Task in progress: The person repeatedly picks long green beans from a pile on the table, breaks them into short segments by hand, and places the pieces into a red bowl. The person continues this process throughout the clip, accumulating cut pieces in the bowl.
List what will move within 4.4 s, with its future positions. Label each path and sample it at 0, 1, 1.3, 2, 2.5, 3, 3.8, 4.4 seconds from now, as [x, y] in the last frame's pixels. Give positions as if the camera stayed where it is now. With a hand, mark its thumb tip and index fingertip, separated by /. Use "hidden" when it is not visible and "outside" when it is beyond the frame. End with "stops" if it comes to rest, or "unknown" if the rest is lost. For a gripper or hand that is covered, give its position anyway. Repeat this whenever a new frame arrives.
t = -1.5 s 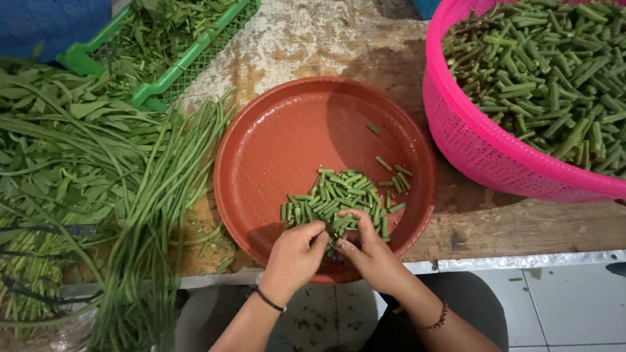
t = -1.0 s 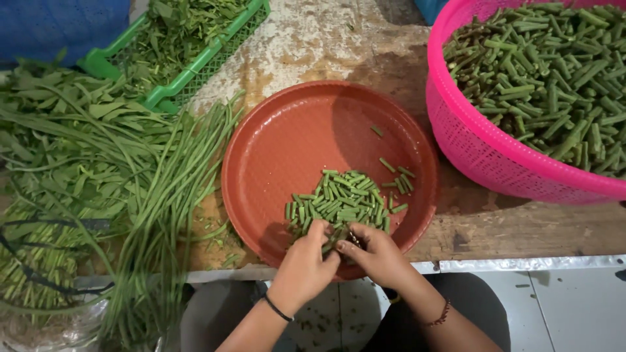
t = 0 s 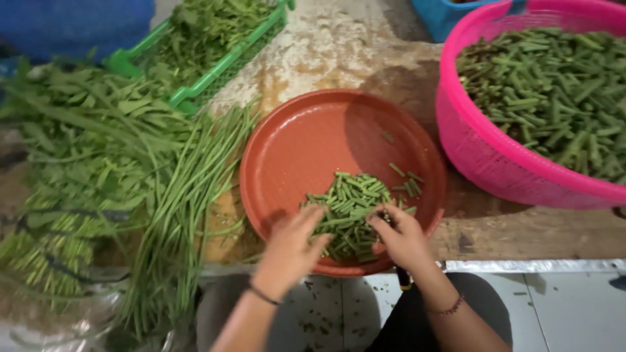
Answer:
small knife with black and yellow handle: [396, 256] [360, 243] stops
long green bean: [337, 221] [330, 220] [332, 220] [330, 224] [333, 229] [332, 222] [334, 225] [314, 230]
left hand: [326, 237]/[320, 208] [332, 222]/[333, 219] [336, 222]/[335, 216] [329, 221]/[335, 219] [336, 230]/[338, 240] [331, 225]/[334, 225] [336, 228]/[341, 231] [328, 225]/[330, 223]
right hand: [372, 217]/[370, 216] [346, 234]/[347, 201] [345, 230]/[347, 204] [347, 234]/[344, 196] [344, 230]/[342, 205] [351, 225]/[346, 203] [350, 230]/[352, 192] [347, 233]/[344, 197]

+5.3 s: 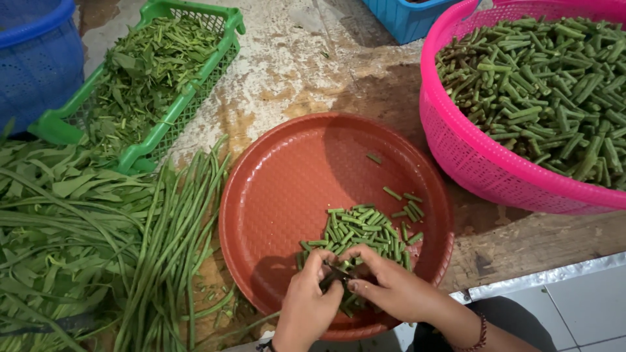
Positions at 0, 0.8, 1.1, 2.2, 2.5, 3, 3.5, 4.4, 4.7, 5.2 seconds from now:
small knife with black and yellow handle: [370, 291] [377, 291] [384, 291] [377, 291] stops
long green bean: [318, 284] [315, 281] [316, 282] [338, 273] stops
left hand: [338, 279]/[330, 256] [338, 275]/[336, 272] [343, 274]/[340, 267] [340, 272]/[344, 283] [336, 271]/[340, 269] [335, 269]/[339, 276] [337, 269]/[342, 266] [339, 272]/[337, 281] [329, 263]/[342, 265] [338, 267]/[345, 268]
right hand: [352, 285]/[342, 265] [356, 276]/[352, 249] [354, 266]/[351, 237] [356, 277]/[353, 255] [355, 278]/[349, 243] [356, 281]/[346, 242] [356, 283]/[344, 243] [356, 274]/[348, 241] [359, 285]/[344, 250] [358, 279]/[346, 243]

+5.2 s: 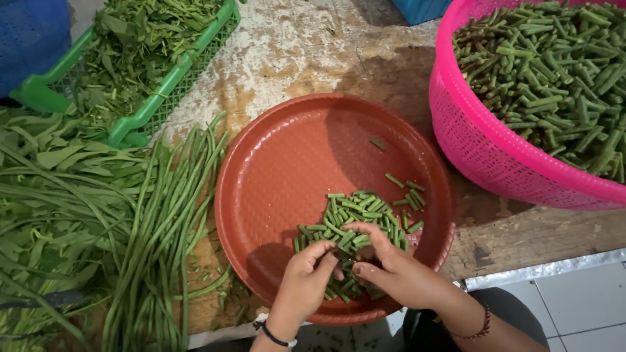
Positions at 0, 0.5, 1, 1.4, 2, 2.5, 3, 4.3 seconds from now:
long green bean: [335, 256] [338, 254] [338, 255] [346, 253] [340, 257] [340, 255] [342, 253] [352, 255]
left hand: [336, 254]/[343, 255] [340, 261]/[340, 262] [339, 258]/[343, 262] [343, 261]/[345, 260] [339, 256]/[345, 261] [336, 257]/[342, 254] [339, 259]/[345, 261] [346, 266]/[350, 257]
right hand: [357, 267]/[346, 230] [359, 265]/[349, 233] [361, 268]/[349, 231] [359, 259]/[355, 233] [360, 269]/[347, 234] [358, 270]/[345, 235] [361, 268]/[350, 238] [359, 253]/[357, 237]

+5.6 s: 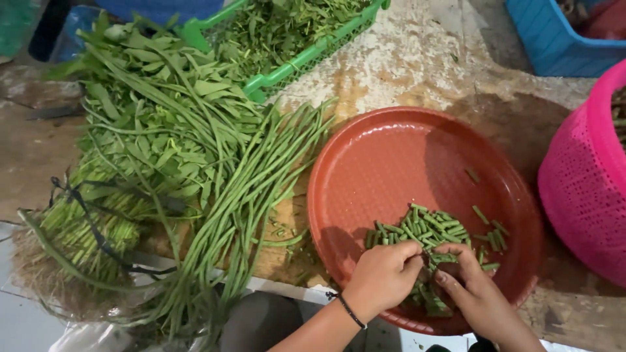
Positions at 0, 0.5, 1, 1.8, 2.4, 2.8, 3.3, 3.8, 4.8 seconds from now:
small knife with black and yellow handle: [452, 298] [457, 297] [476, 323] outside [438, 351] [409, 314] [328, 345] [361, 287] [321, 273]
long green bean: hidden hidden hidden [218, 211] [260, 230] [326, 273] [317, 313] [303, 255] [258, 241]
left hand: [420, 260]/[417, 260] [370, 224]/[369, 221] [260, 178]/[252, 164] [242, 143]/[243, 135] [299, 211]/[304, 201] [275, 279]/[289, 269] [355, 274]/[370, 258] [310, 238]/[311, 228] [258, 240]/[261, 227]
right hand: [440, 276]/[438, 251] [441, 253]/[432, 238] [465, 270]/[450, 242] outside [423, 304]/[434, 245] [364, 291]/[347, 256] outside/[301, 333] [339, 257]/[331, 224] [294, 229]/[286, 218]

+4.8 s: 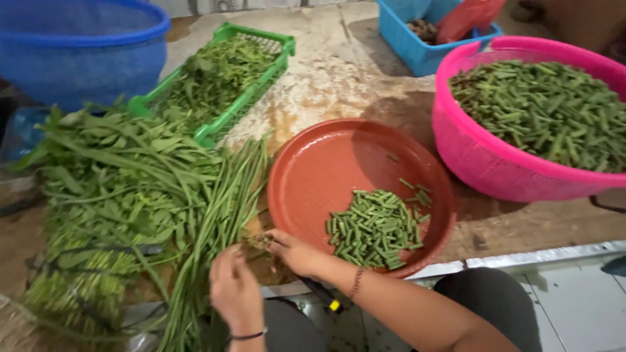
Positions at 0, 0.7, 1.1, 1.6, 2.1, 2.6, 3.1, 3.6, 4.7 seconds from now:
small knife with black and yellow handle: [301, 275] [379, 234] [403, 234] [395, 251] [394, 258] [400, 264] [396, 262] [392, 266] [403, 259]
long green bean: [238, 262] [294, 213] [353, 234] [331, 250] [312, 273] [308, 274] [304, 267] [311, 266] [303, 265]
left hand: [236, 259]/[236, 248] [299, 214]/[304, 197] [358, 234]/[357, 228] [353, 234]/[358, 230] [359, 233]/[358, 234] [355, 231]/[352, 227] [351, 227]/[349, 222] [361, 230]/[359, 225] [353, 230]/[353, 224]
right hand: [267, 243]/[258, 239] [351, 221]/[338, 204] [375, 219]/[373, 211] [374, 234]/[367, 199] [374, 235]/[368, 209] [374, 235]/[367, 212] [372, 234]/[363, 210] [369, 232]/[364, 219] [377, 228]/[368, 206]

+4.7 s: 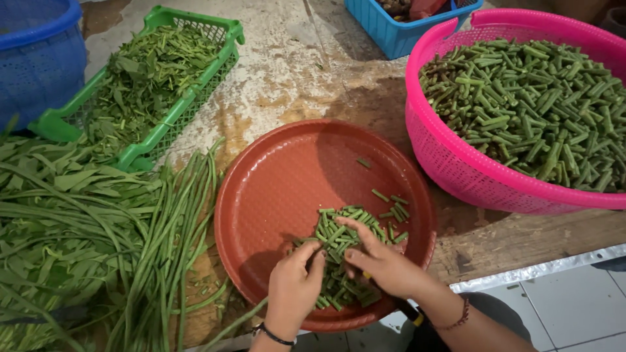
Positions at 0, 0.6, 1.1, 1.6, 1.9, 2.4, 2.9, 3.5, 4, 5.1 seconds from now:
small knife with black and yellow handle: [379, 286] [378, 287] [379, 281] [370, 291] [374, 285] [374, 289] [369, 293] [377, 280] [370, 290] [366, 285]
long green bean: [265, 302] [272, 302] [263, 301] [269, 302] [272, 301] [264, 300] [272, 299] [262, 301] [274, 297] [323, 264]
left hand: [321, 255]/[322, 245] [327, 256]/[322, 247] [319, 253]/[318, 244] [323, 255]/[320, 245] [328, 256]/[323, 243] [319, 255]/[317, 249] [329, 257]/[325, 253] [319, 256]/[317, 246] [330, 257]/[327, 246] [332, 262]/[330, 274]

